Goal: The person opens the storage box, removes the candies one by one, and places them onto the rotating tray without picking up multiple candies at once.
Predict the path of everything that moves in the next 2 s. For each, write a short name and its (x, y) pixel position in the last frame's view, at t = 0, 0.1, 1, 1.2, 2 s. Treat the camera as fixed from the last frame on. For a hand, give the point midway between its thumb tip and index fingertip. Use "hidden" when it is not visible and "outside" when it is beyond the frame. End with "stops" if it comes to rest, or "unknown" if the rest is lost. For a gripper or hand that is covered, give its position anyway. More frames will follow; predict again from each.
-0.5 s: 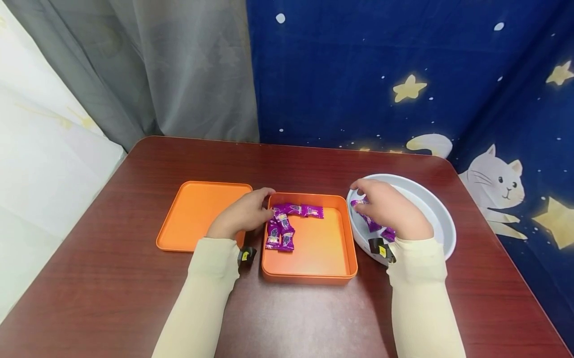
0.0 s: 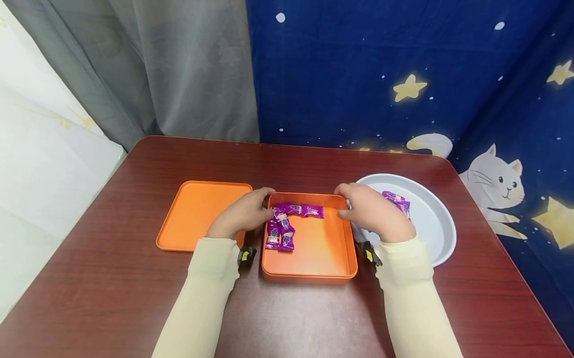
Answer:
purple wrapped candy: (312, 211) (312, 211) (312, 211) (307, 211) (311, 226)
right hand: (332, 204) (327, 205) (305, 218) (302, 219) (306, 230)

